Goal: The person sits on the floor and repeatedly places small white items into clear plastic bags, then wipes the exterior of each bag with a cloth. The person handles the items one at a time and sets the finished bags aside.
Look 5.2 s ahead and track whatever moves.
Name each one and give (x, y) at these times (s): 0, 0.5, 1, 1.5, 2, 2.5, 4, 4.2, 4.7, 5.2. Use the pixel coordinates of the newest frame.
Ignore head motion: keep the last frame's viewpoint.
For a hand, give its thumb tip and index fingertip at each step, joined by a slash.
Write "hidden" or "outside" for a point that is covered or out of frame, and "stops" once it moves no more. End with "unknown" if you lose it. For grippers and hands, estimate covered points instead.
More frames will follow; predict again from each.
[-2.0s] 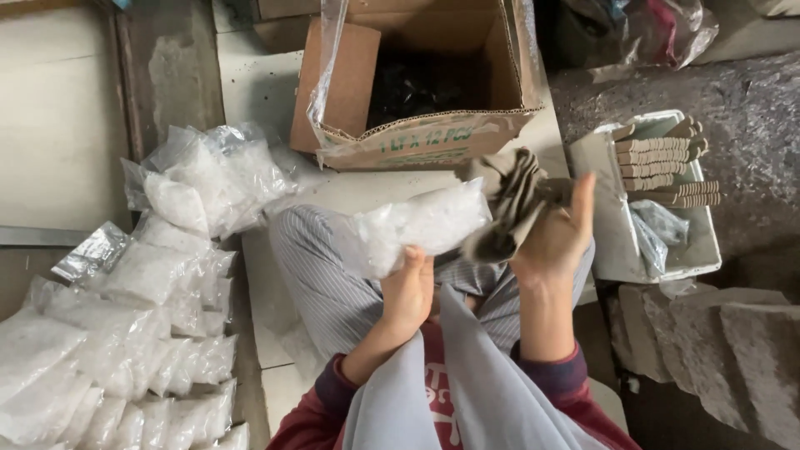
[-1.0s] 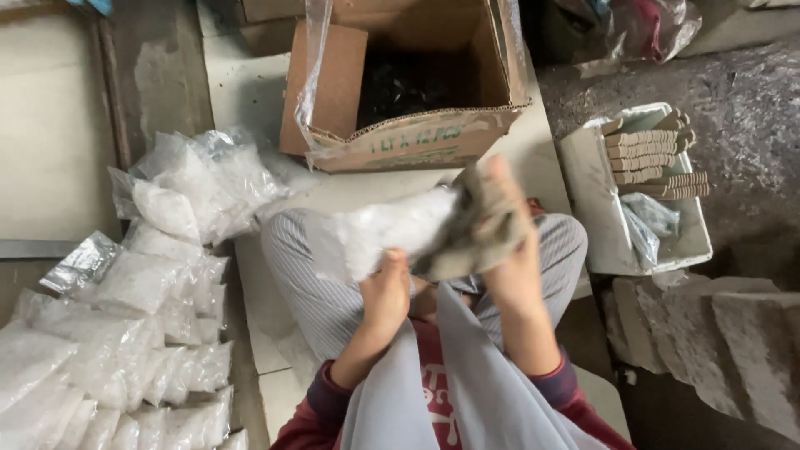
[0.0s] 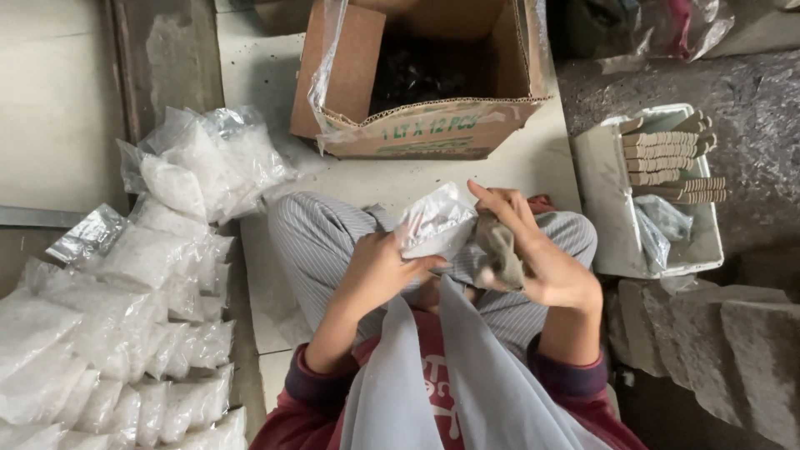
clear plastic bag of white granules: (435, 225) (440, 245) (447, 241) (438, 265) (444, 242) (425, 221) (440, 267) (435, 255) (432, 246) (436, 265)
olive-brown cloth: (498, 250) (503, 235) (493, 243) (499, 258) (502, 249) (522, 218) (456, 222) (470, 249) (453, 269) (460, 292)
left hand: (449, 266)/(420, 242) (441, 274)/(429, 242) (438, 243)/(438, 247) (460, 260)/(452, 255) (443, 227)/(433, 236) (427, 215)/(419, 226) (449, 245)/(443, 253) (435, 228)/(429, 240) (427, 198)/(455, 210) (436, 224)/(432, 263)
right hand: (476, 279)/(472, 191) (468, 231)/(473, 223) (467, 234)/(470, 242) (464, 249)/(464, 234) (475, 256)/(467, 246) (535, 192)/(543, 202) (451, 252)/(445, 247) (461, 262)/(447, 257) (452, 239)/(446, 230) (445, 274)/(456, 206)

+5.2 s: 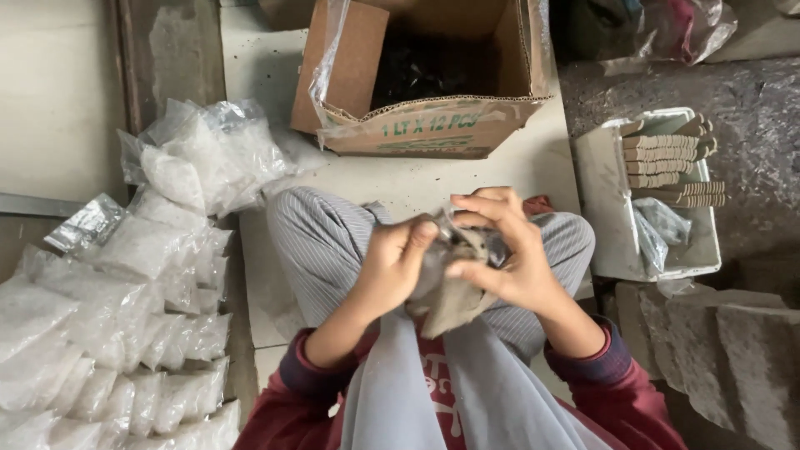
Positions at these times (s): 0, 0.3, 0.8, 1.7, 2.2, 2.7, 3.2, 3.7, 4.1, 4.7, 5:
clear plastic bag of white granules: (434, 260) (425, 263) (421, 256) (429, 268) (438, 270) (445, 277) (445, 277) (446, 288) (454, 279) (438, 274) (427, 265)
olive-brown cloth: (458, 288) (461, 280) (476, 265) (490, 265) (512, 260) (494, 234) (497, 241) (468, 249) (491, 241) (499, 247) (485, 256)
left hand: (435, 219)/(430, 258) (432, 209)/(429, 246) (419, 204)/(412, 240) (433, 212)/(407, 264) (437, 218)/(409, 263) (456, 230)/(443, 266) (470, 244)/(461, 256) (478, 276)/(439, 270) (461, 251)/(439, 271) (443, 218)/(426, 262) (447, 208)/(436, 240)
right hand: (443, 269)/(456, 201) (461, 258)/(467, 209) (482, 237)/(479, 217) (471, 289)/(474, 263) (479, 257)/(482, 243) (459, 252)/(460, 229) (479, 248)/(477, 226) (462, 256)/(458, 244) (462, 238)/(473, 230) (473, 254)/(470, 246) (473, 267)/(449, 271)

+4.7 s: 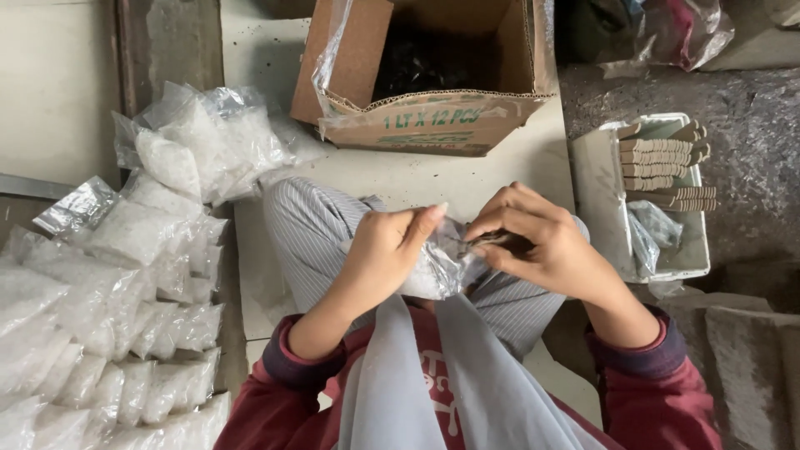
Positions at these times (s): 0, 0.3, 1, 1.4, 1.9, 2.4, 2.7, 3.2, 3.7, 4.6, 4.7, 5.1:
clear plastic bag of white granules: (438, 265) (427, 256) (388, 214) (429, 151) (415, 179) (408, 150) (397, 181) (438, 220) (409, 168) (406, 197) (408, 195) (423, 214)
olive-brown cloth: (500, 240) (485, 249) (556, 213) (418, 224) (440, 225) (463, 193) (505, 199) (442, 176) (414, 210) (451, 164) (433, 175) (438, 169)
left hand: (445, 209)/(426, 254) (450, 199)/(437, 231) (357, 172)/(386, 186) (381, 179)/(406, 200) (354, 180)/(394, 159) (382, 172)/(354, 149) (359, 161)/(402, 133) (399, 168)/(430, 166) (365, 150)/(437, 149) (387, 183)/(412, 152) (388, 185)/(418, 140) (391, 222)/(407, 194)
right hand: (473, 246)/(471, 238) (472, 260)/(448, 263) (583, 184)/(557, 171) (422, 194)/(412, 169) (463, 167)/(441, 181) (495, 195)/(482, 204) (537, 207)/(554, 189) (475, 178)/(466, 146) (399, 235)/(384, 200) (452, 170)/(461, 152) (421, 196)/(423, 190) (434, 178)/(435, 177)

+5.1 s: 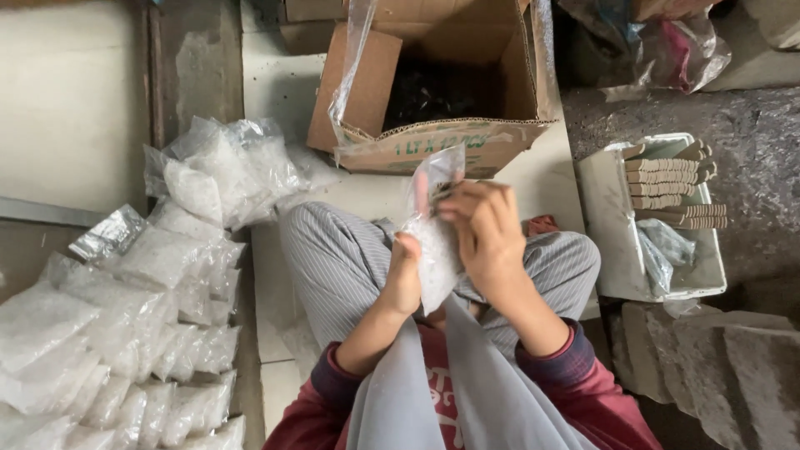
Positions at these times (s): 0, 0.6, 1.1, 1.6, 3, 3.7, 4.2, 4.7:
clear plastic bag of white granules: (434, 238) (437, 245) (397, 218) (372, 207) (388, 194) (386, 200) (388, 207) (410, 221)
olive-brown cloth: (448, 196) (463, 196) (454, 240) (441, 261) (463, 247) (492, 210) (435, 288) (478, 259)
left hand: (403, 246)/(418, 219) (400, 237)/(428, 211) (352, 212)/(391, 176) (329, 224)/(360, 169) (334, 190)/(355, 144) (334, 190)/(362, 150) (341, 214)/(376, 207) (377, 214)/(404, 208)
right hand: (444, 205)/(445, 204) (461, 198)/(461, 200) (443, 236)/(436, 230) (445, 280)/(456, 229) (452, 255)/(445, 251) (487, 220)/(483, 214) (445, 245)/(434, 256) (489, 207)/(461, 214)

